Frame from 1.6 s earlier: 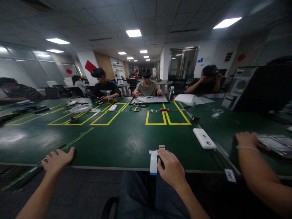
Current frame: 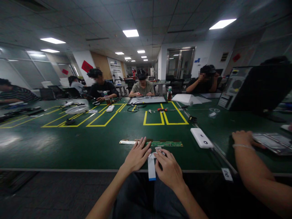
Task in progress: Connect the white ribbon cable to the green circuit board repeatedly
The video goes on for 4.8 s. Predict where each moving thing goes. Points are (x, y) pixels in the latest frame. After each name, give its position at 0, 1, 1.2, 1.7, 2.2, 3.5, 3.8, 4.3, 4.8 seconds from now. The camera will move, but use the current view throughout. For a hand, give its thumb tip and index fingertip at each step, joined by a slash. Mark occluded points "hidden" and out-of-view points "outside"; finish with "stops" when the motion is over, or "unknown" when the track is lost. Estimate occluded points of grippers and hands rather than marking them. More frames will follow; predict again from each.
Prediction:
left hand: (150, 152)/(152, 142) (154, 158)/(156, 145) (154, 159)/(157, 145) (154, 159)/(157, 146) (155, 159)/(156, 146) (154, 161)/(156, 146) (155, 161)/(156, 145) (156, 165)/(161, 150) (156, 160)/(161, 150)
right hand: (158, 160)/(153, 153) (160, 159)/(155, 150) (159, 158)/(155, 150) (159, 159)/(154, 150) (159, 158)/(155, 149) (159, 159)/(156, 150) (159, 158)/(156, 149) (162, 159)/(158, 159) (162, 160)/(159, 160)

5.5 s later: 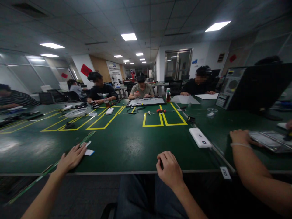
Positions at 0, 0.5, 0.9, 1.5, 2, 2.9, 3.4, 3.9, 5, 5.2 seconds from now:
long green circuit board: (89, 156) (52, 163) (51, 162) (51, 162) (51, 162) (51, 162) (49, 162) hidden (143, 144) (142, 144)
white ribbon cable: (103, 155) (77, 152) (79, 152) (84, 150) (133, 149) (151, 159) stops
right hand: (161, 160)/(158, 160) (161, 160)/(158, 160) (161, 160)/(158, 160) (161, 160)/(158, 160) (161, 160)/(157, 158) (160, 160)/(155, 154) (160, 160)/(155, 153) (161, 160)/(155, 153) (160, 160)/(154, 154) (160, 159)/(154, 151)

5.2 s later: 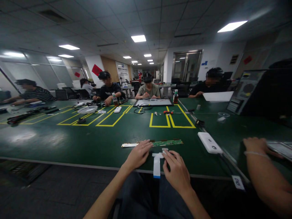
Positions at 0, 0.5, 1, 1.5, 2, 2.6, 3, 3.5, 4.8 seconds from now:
left hand: (148, 152)/(153, 146) (157, 146)/(160, 145) (157, 146)/(161, 144) (157, 148)/(162, 144) (159, 149)/(162, 145) (160, 150)/(163, 146) (159, 149)/(163, 147) (160, 155)/(163, 147) (163, 161)/(168, 154)
right hand: (167, 161)/(161, 152) (164, 157)/(160, 152) (164, 152)/(161, 151) (164, 154)/(161, 148) (164, 154)/(161, 150) (164, 154)/(161, 149) (164, 154)/(161, 149) (165, 154)/(161, 150) (167, 160)/(167, 166)

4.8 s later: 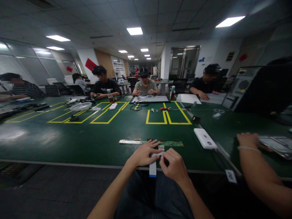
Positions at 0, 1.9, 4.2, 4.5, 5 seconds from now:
long green circuit board: (151, 143) (52, 155) hidden (98, 145) (149, 141)
white ribbon cable: (154, 160) (81, 144) (155, 153) (155, 153) (154, 157)
left hand: (159, 158)/(165, 150) (76, 144)/(66, 141) unknown
right hand: (163, 157)/(163, 162) (163, 155)/(164, 161) (162, 154)/(157, 150) stops

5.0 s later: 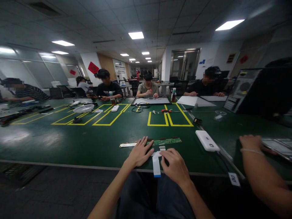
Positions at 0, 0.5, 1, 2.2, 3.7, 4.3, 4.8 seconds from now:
long green circuit board: (151, 143) (152, 143) (152, 144) (153, 144) (154, 145) (154, 145) (138, 141)
white ribbon cable: (156, 159) (157, 159) (157, 159) (157, 159) (155, 161) (155, 161) (143, 154)
left hand: (152, 151)/(153, 141) (153, 152)/(159, 147) (158, 156)/(159, 143) (156, 155)/(159, 146) (156, 156)/(160, 147) (159, 162)/(166, 153) (145, 152)/(149, 145)
right hand: (164, 157)/(158, 153) (165, 156)/(160, 150) (164, 156)/(160, 150) (163, 159)/(160, 150) (164, 156)/(160, 150) (165, 159)/(161, 159) (165, 159)/(161, 158)

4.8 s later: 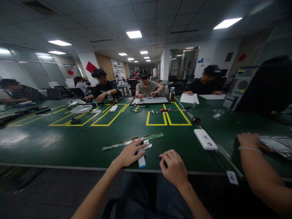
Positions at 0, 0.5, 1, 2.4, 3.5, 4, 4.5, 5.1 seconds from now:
long green circuit board: (135, 141) (74, 150) (62, 155) (64, 152) (64, 152) (65, 152) (76, 148) (136, 141)
white ribbon cable: (142, 154) (91, 147) (83, 148) (114, 147) (154, 157) (154, 157) (153, 157) (152, 159)
left hand: (143, 152)/(148, 144) (92, 145)/(95, 140) (81, 145)/(80, 142) (116, 153)/(117, 144) (152, 167)/(157, 153) (81, 146)/(74, 146) (90, 153)/(89, 147) (140, 151)/(140, 142)
right hand: (164, 158)/(160, 157) (164, 158)/(159, 157) (164, 158)/(159, 157) (163, 159)/(159, 157) (164, 159)/(158, 152) (164, 159)/(158, 151) (164, 159)/(158, 152) (162, 159)/(157, 153)

